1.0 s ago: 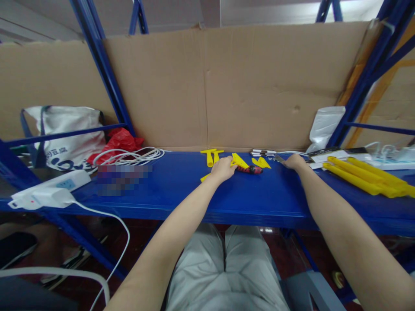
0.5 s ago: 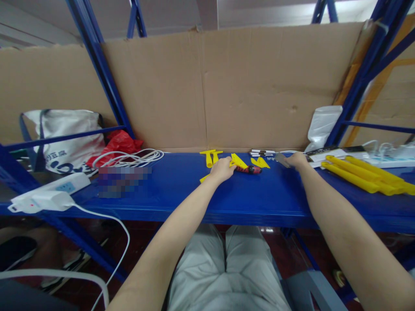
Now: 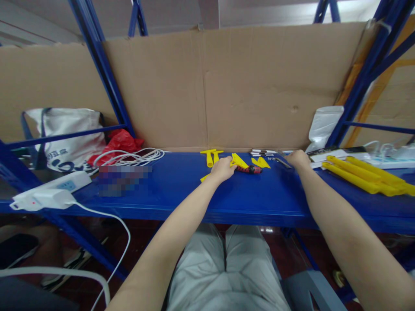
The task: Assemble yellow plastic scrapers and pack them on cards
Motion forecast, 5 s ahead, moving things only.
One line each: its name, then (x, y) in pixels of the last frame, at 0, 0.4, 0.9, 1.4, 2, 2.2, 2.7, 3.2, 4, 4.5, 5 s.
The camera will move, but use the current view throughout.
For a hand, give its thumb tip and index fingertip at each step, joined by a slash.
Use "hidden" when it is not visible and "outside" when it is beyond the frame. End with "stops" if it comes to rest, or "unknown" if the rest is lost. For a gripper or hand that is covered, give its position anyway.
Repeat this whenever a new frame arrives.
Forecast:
metal scraper blade: (285, 160) (253, 152) (243, 155) (241, 157) (240, 156) (241, 157) (253, 163) stops
yellow plastic clamp plate: (263, 162) (263, 162) (263, 162) (263, 162) (263, 162) (263, 162) (263, 162) (263, 162) (262, 161) (266, 156) (270, 150)
left hand: (235, 165)/(232, 162) (235, 166)/(232, 162) (238, 166)/(236, 163) (237, 165)/(236, 162) (235, 165)/(233, 163) (235, 165)/(235, 156) (242, 167)/(249, 160) stops
right hand: (281, 155)/(288, 156) (250, 155)/(259, 158) (241, 159)/(252, 162) (237, 158)/(251, 162) (240, 160)/(248, 163) (241, 161)/(248, 163) (243, 155)/(248, 159) (265, 151)/(264, 155) (266, 164)/(267, 165) (272, 158)/(272, 158) (272, 143)/(268, 144)

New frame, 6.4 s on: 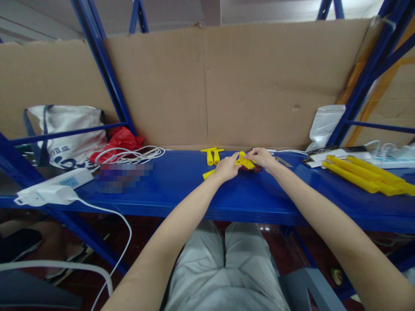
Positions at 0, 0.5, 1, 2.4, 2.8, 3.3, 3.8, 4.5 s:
yellow plastic clamp plate: (246, 161) (247, 161) (244, 157) (240, 157) (239, 156) (241, 157) (243, 159) (245, 160)
right hand: (241, 157)/(247, 158) (242, 156)/(246, 151) (244, 154)/(244, 152) (241, 160)/(245, 163) (239, 163)/(247, 165) (254, 159)/(255, 159) (279, 162)/(275, 159) (267, 159)/(268, 157)

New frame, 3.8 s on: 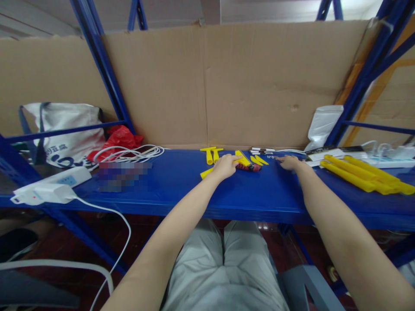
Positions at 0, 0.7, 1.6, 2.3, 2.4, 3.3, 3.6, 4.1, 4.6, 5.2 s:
yellow plastic clamp plate: (243, 158) (244, 159) (246, 161) (247, 163) (248, 164) (250, 168) (250, 168) (248, 163) (244, 156) (241, 160)
left hand: (236, 162)/(241, 157) (238, 163)/(242, 158) (239, 164)/(243, 159) (242, 167)/(246, 162) (242, 168)/(246, 162) (243, 168)/(248, 165) (243, 168)/(248, 165) (241, 165)/(245, 161) (237, 161)/(239, 150) (233, 165)/(237, 154)
right hand: (278, 161)/(273, 158) (266, 158)/(267, 156) (270, 159)/(265, 158) (270, 162)/(267, 164) (269, 161)/(266, 163) (247, 158)/(248, 160) (247, 158)/(246, 159) (247, 155)/(246, 149) (240, 159)/(243, 162) (238, 160)/(241, 165)

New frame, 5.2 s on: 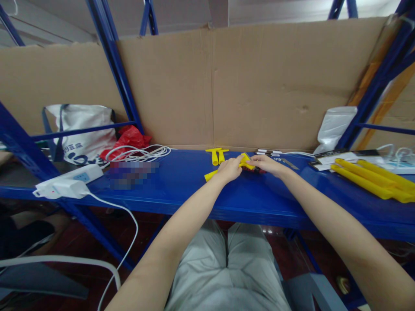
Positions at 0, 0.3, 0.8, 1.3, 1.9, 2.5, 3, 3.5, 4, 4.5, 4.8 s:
yellow plastic scraper handle: (227, 169) (227, 169) (226, 170) (226, 170) (229, 170) (234, 163) (237, 173) stops
yellow plastic clamp plate: (247, 162) (247, 162) (248, 160) (247, 160) (250, 161) (236, 141) (246, 155) (245, 154) (245, 155) (242, 152) (245, 152)
left hand: (238, 167)/(243, 155) (239, 167)/(242, 155) (239, 166)/(242, 155) (239, 166)/(242, 155) (243, 167)/(247, 155) (240, 150)/(241, 148) (248, 163)/(247, 161) (248, 164)/(249, 161) (249, 164)/(250, 161) (248, 159)/(249, 158) (250, 159)/(250, 157)
right hand: (244, 161)/(247, 167) (246, 159)/(244, 164) (260, 151)/(258, 156) (284, 161)/(285, 159) (286, 163)/(285, 161) unknown

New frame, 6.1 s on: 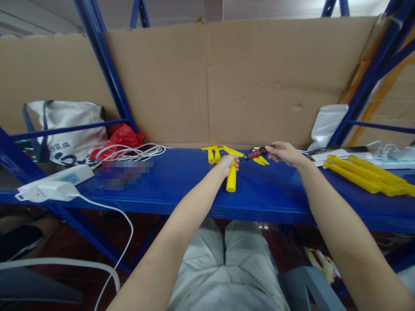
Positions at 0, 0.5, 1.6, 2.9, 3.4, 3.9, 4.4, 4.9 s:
red and black screwdriver: (258, 153) (272, 142) (273, 141) (273, 142) (270, 140) (273, 142) (272, 141) (270, 140)
right hand: (261, 146)/(267, 151) (283, 126)/(287, 134) (284, 126)/(288, 133) (282, 130)/(287, 127) (284, 125)/(284, 132) (285, 125)/(287, 132) (282, 128)/(289, 134) (281, 128)/(284, 136)

